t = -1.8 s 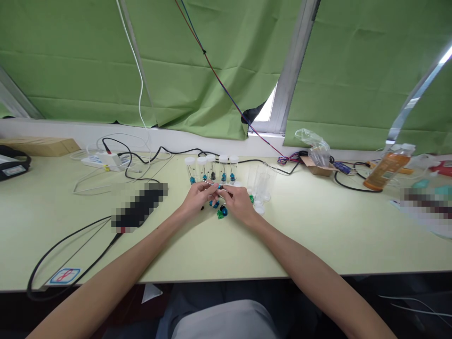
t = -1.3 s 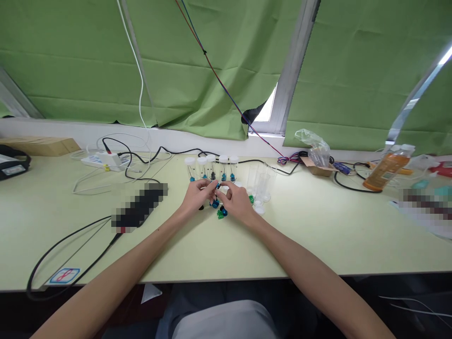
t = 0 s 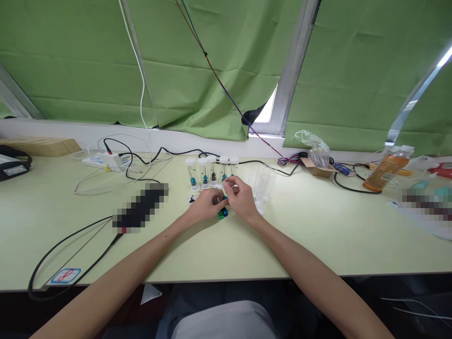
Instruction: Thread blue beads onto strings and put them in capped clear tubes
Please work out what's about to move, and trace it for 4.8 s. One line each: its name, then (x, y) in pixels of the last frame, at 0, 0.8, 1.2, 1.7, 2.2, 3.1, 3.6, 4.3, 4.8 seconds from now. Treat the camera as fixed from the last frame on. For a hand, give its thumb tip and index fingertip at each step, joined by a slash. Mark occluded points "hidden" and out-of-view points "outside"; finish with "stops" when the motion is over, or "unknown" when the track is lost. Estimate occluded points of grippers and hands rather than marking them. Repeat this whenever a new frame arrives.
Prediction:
blue bead pendant on a string: (225, 198) (228, 197) (229, 198) (228, 202) (225, 204) (225, 203) (225, 202) (232, 195) (233, 194)
clear plastic tube: (252, 178) (252, 178) (252, 178) (252, 178) (252, 178) (247, 169) (219, 170) (213, 183) (224, 198)
left hand: (228, 200)/(225, 205) (228, 200)/(227, 191) (218, 184)/(216, 181) (228, 168)/(228, 168) (251, 175)/(252, 172) (251, 158)/(247, 160) (212, 167)/(210, 168) (216, 183)/(210, 171) (233, 206)/(227, 198)
right hand: (225, 183)/(224, 184) (231, 181)/(228, 184) (230, 182)/(227, 184) (229, 185)/(225, 187) (226, 188)/(221, 189) (225, 186)/(222, 188) (223, 189)/(222, 190) (234, 180)/(231, 181) (237, 178)/(234, 179)

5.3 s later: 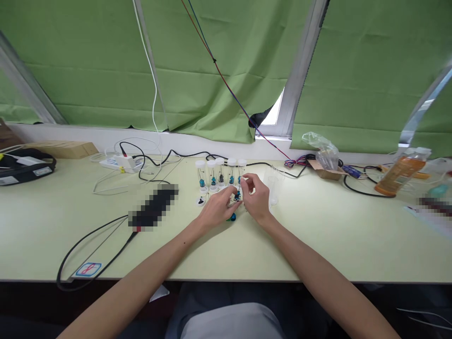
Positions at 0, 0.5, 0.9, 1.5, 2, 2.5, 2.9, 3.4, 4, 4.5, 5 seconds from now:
blue bead pendant on a string: (237, 195) (236, 193) (236, 194) (234, 194) (237, 192) (238, 190) (234, 192) (228, 196) (225, 199) stops
right hand: (243, 180)/(242, 179) (246, 174)/(241, 181) (243, 175)/(240, 182) (243, 176)/(241, 183) (245, 175)/(242, 183) (250, 174)/(246, 180) (245, 175)/(242, 182) (238, 180)/(237, 185) (235, 184)/(236, 184) stops

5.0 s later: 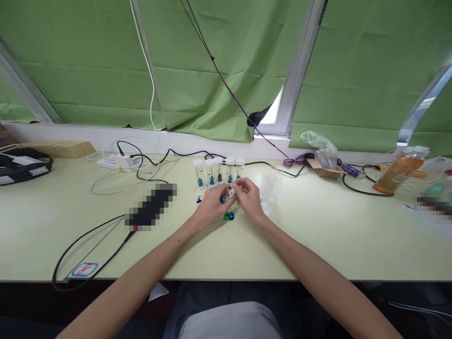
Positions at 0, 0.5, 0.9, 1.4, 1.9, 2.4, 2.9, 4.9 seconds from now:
left hand: (237, 196)/(235, 192) (236, 196)/(234, 192) (236, 199)/(233, 190) (236, 198)/(233, 191) (236, 194)/(233, 191) (237, 199)/(231, 192) (237, 197)/(230, 188) (235, 195)/(234, 182)

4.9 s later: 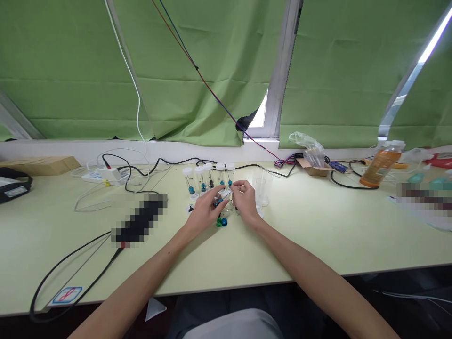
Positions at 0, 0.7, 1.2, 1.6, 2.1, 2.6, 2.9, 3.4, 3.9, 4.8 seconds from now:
blue bead pendant on a string: (219, 201) (218, 202) (217, 201) (217, 202) (215, 202) (214, 203) (215, 203) (223, 197) (223, 191) (219, 194)
left hand: (227, 201)/(226, 188) (227, 201)/(224, 189) (226, 200)/(223, 189) (226, 201)/(222, 189) (221, 201)/(220, 188) (221, 203)/(220, 187) (222, 203)/(221, 188) (229, 202)/(222, 191) (215, 185)/(214, 192) (211, 183)/(211, 192)

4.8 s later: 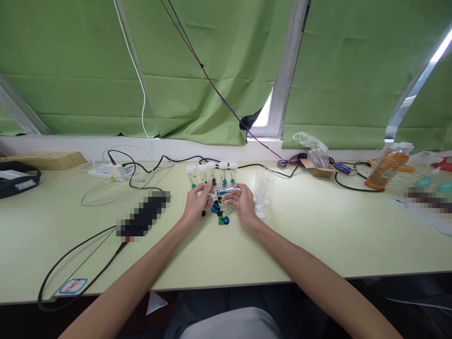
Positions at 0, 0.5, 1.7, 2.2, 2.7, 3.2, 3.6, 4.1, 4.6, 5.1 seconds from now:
blue bead pendant on a string: (221, 192) (218, 193) (214, 194) (211, 194) (208, 195) (208, 195) (207, 196) (206, 196) (209, 194) (211, 194)
left hand: (214, 181)/(214, 190) (212, 182)/(212, 190) (211, 183)/(210, 190) (209, 182)/(207, 189) (208, 182)/(205, 187) (208, 183)/(205, 186) (208, 183)/(205, 187) (207, 185)/(205, 188) (207, 184)/(207, 192) (208, 183)/(208, 195)
right hand: (237, 186)/(234, 186) (234, 186)/(230, 187) (230, 187)/(223, 192) (228, 191)/(219, 194) (225, 194)/(220, 197) (223, 196)/(219, 200) (221, 197)/(218, 201) (221, 197)/(217, 201) (226, 189)/(219, 192) (231, 184)/(223, 188)

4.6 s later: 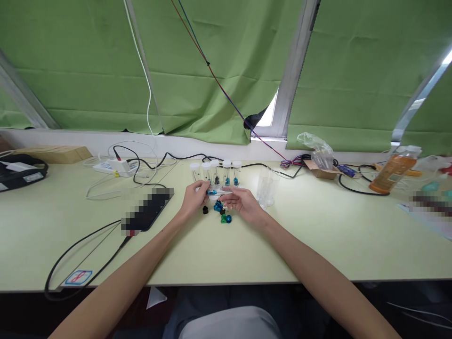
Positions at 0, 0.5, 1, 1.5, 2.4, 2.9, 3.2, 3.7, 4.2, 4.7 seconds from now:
blue bead pendant on a string: (212, 192) (214, 192) (212, 193) (216, 193) (221, 195) (214, 189) (214, 189) (214, 192) (214, 194) (214, 196)
clear plastic tube: (222, 192) (223, 191) (222, 192) (224, 190) (227, 189) (213, 179) (213, 179) (212, 181) stops
left hand: (211, 181)/(210, 190) (212, 181)/(210, 193) (213, 183)/(210, 192) (217, 183)/(215, 195) (230, 197)/(226, 198) (224, 189)/(218, 189) (223, 188)/(218, 189) (221, 186)/(216, 188) (222, 186)/(217, 191) (212, 179)/(219, 188)
right hand: (229, 188)/(222, 190) (234, 182)/(226, 187) (232, 185)/(226, 187) (236, 185)/(229, 185) (242, 177)/(236, 182) (229, 201)/(225, 204) (226, 204)/(224, 207) (232, 206)/(226, 208) (232, 205)/(230, 208) (233, 205)/(231, 207)

